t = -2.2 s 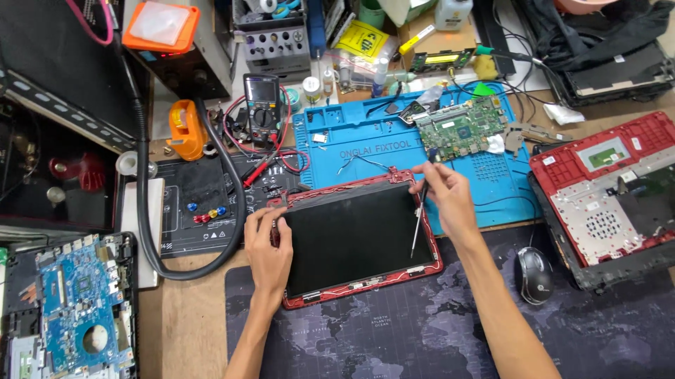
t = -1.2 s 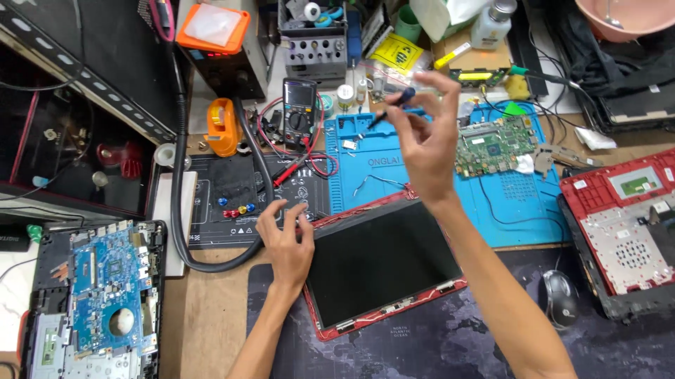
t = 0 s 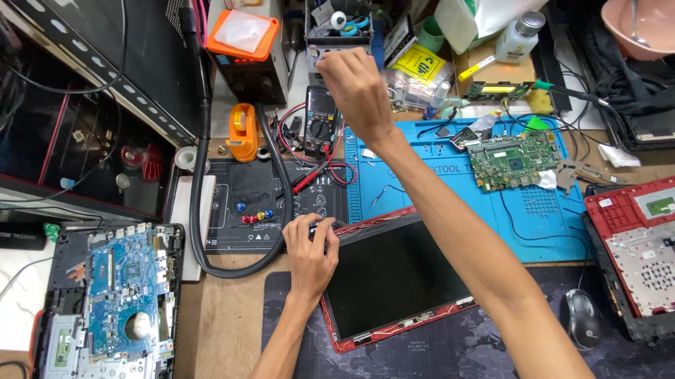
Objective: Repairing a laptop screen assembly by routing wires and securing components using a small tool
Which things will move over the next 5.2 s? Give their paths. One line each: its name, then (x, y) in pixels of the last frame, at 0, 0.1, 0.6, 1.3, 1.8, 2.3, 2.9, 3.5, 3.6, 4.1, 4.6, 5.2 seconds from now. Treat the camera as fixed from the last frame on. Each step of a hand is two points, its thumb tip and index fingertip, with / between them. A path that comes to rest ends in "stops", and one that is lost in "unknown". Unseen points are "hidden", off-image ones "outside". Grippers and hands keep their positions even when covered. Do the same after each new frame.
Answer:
red-framed laptop screen assembly: (394, 277) (394, 277) (392, 278) (394, 274) (386, 270) (387, 270) (412, 265) (412, 265) (412, 265) (405, 266) stops
blue-handled precision screwdriver: (320, 63) (317, 60) (312, 63) (306, 65) stops
small metal hinge bracket: hidden hidden hidden hidden hidden hidden hidden (477, 127) (491, 119) (417, 184) (397, 187) (395, 187)
left hand: (328, 227)/(332, 220) (329, 228)/(333, 221) (332, 229)/(336, 222) (343, 230)/(346, 224) (395, 230)/(388, 210) (374, 217)/(371, 214) (380, 241)/(369, 226) (379, 258)/(374, 235) (379, 254)/(377, 236) (420, 194)/(425, 172) (393, 189)/(398, 177) (390, 189)/(392, 183)
right hand: (320, 68)/(321, 69) (313, 70)/(320, 72) (323, 71)/(321, 68) (416, 196)/(414, 172) (436, 255)/(447, 230) (438, 235)/(444, 209) (494, 132)/(484, 126) (482, 123)/(481, 126) (489, 110)/(487, 113) (422, 175)/(420, 169) (400, 195)/(397, 184) (399, 194)/(397, 190)

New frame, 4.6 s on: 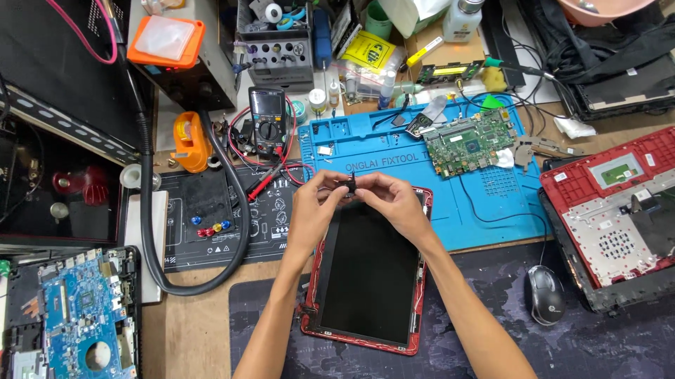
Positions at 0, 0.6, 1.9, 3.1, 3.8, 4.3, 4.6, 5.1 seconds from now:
red-framed laptop screen assembly: (366, 265) (366, 265) (366, 265) (366, 265) (366, 265) (368, 266) (369, 264) (381, 265)
small metal hinge bracket: (351, 185) (349, 186) (345, 185) (350, 186) (338, 206) (341, 230) (341, 228) (322, 238)
left hand: (346, 187)/(350, 175) (345, 188)/(346, 182) (343, 191)/(346, 175) (347, 197)/(351, 193) (343, 198)/(344, 201) (338, 226)/(332, 230) (335, 221)/(330, 227) (323, 237)/(320, 242)
right hand: (356, 192)/(352, 181) (353, 192)/(351, 188) (347, 193)/(347, 179) (355, 193)/(359, 190) (356, 202)/(354, 177) (397, 231)/(408, 206) (408, 218)/(414, 205) (370, 220)/(367, 200)

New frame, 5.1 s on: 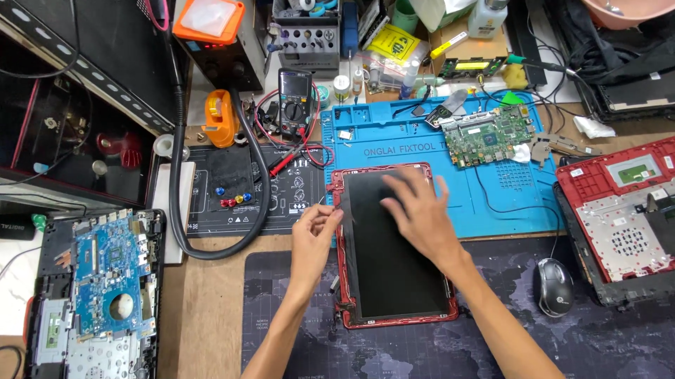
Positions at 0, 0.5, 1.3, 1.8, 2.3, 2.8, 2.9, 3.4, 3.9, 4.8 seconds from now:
blue-handled precision screwdriver: (272, 47) (272, 47) (272, 47) (292, 43) (401, 165) (494, 109) (497, 102) (425, 116) (422, 113) (417, 106)
small metal hinge bracket: (337, 214) (333, 205) (308, 169) (310, 170) (319, 173) stops
left hand: (338, 213)/(335, 218) (338, 206)/(326, 202) (305, 175)/(303, 166) (304, 171)/(304, 167) (313, 177)/(312, 167) (314, 179)/(317, 168) stops
right hand: (385, 200)/(384, 180) (345, 209)/(344, 198) (295, 95)/(266, 67) (322, 60)/(292, 38) (404, 174)/(402, 179) (487, 105)/(490, 96) (490, 100)/(487, 90) (427, 128)/(424, 129) (425, 126)/(427, 128) (420, 115)/(411, 115)

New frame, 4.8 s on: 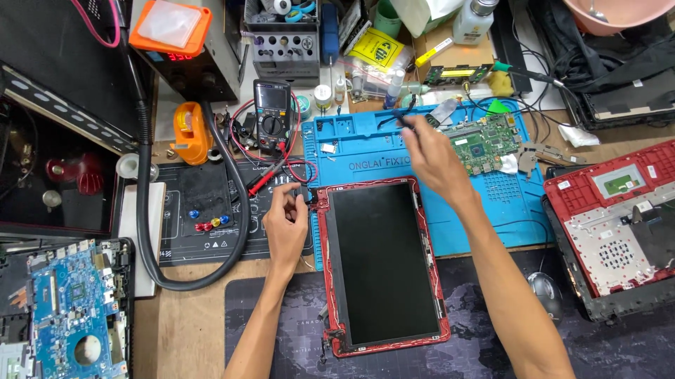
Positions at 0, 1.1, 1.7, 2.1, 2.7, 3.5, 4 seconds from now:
blue-handled precision screwdriver: (405, 122) (405, 174) (390, 180) (383, 182) (384, 189) (389, 189) (385, 193)
small metal hinge bracket: (304, 193) (297, 205) (305, 201) (314, 205) stops
left hand: (297, 199)/(300, 190) (291, 204)/(299, 207) (295, 205)/(308, 192) (311, 202)/(315, 195) (325, 209)/(322, 198) (322, 208)/(322, 202) (320, 207)/(319, 204)
right hand: (408, 132)/(398, 130) (422, 171)/(429, 162) (409, 177)/(414, 168) (399, 181)/(405, 171) (395, 186)/(405, 178) (404, 185)/(411, 178) (395, 190)/(402, 181)

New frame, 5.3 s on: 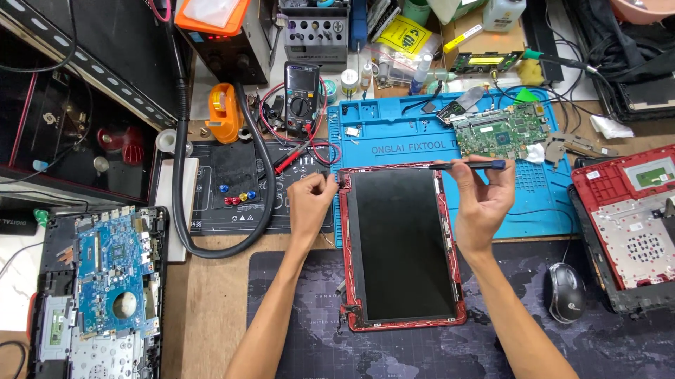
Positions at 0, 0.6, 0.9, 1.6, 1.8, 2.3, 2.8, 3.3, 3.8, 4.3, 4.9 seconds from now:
red-framed laptop screen assembly: (400, 246) (400, 246) (400, 246) (400, 246) (400, 246) (400, 246) (400, 246) (400, 246) (400, 246) (401, 249) (402, 224)
blue-handled precision screwdriver: (448, 165) (442, 160) (438, 157) (375, 141) (370, 141) (362, 141) (366, 145) (363, 142) (454, 214) (459, 259) (450, 197)
small metal hinge bracket: (342, 181) (345, 182) (347, 181) (346, 181) (346, 181) (346, 182) (347, 182) (347, 180) (343, 182) (346, 184) (325, 194)
left hand: (332, 176)/(329, 201) (334, 181)/(330, 199) (335, 182)/(331, 198) (337, 182)/(338, 195) (337, 181)/(338, 194) (338, 182)/(339, 195) (338, 182)/(339, 195) (340, 179)/(340, 193) (351, 232)/(341, 222) (353, 235)/(352, 225) (352, 240)/(355, 230)
right hand: (459, 164)/(473, 161) (449, 158)/(464, 155) (439, 155)/(456, 150) (379, 141)/(395, 118) (373, 142)/(384, 118) (364, 138)/(370, 119) (365, 137)/(380, 121) (362, 137)/(370, 120) (437, 168)/(431, 187) (453, 221)/(438, 235) (437, 156)/(427, 179)

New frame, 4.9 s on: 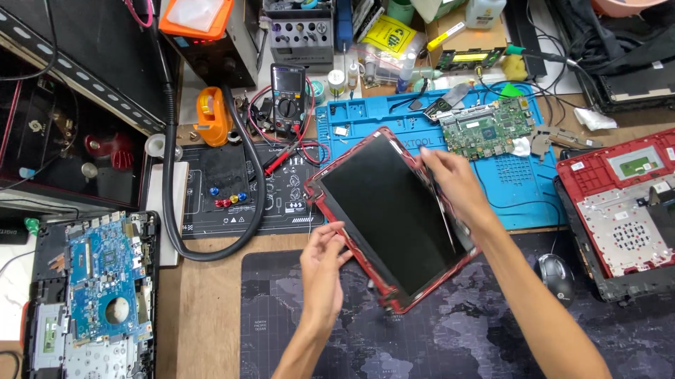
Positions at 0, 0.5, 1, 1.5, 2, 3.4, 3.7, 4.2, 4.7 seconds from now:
red-framed laptop screen assembly: (391, 219) (369, 204) (362, 203) stops
blue-handled precision screwdriver: (436, 189) (392, 160) (436, 152) (483, 143) (471, 155) (476, 156) stops
small metal hinge bracket: (313, 191) (292, 217) (290, 234) stops
left hand: (341, 235)/(343, 225) (344, 251)/(348, 244) (342, 257)/(342, 254) (346, 242)/(359, 233) (395, 138)/(402, 135) (411, 118)/(411, 118) (413, 124)/(414, 124) (410, 116)/(422, 115) (403, 125)/(420, 119)
right hand: (422, 149)/(413, 172) (364, 128)/(369, 152) (347, 125)/(349, 147) (513, 141)/(501, 136) (492, 156)/(491, 151) stops

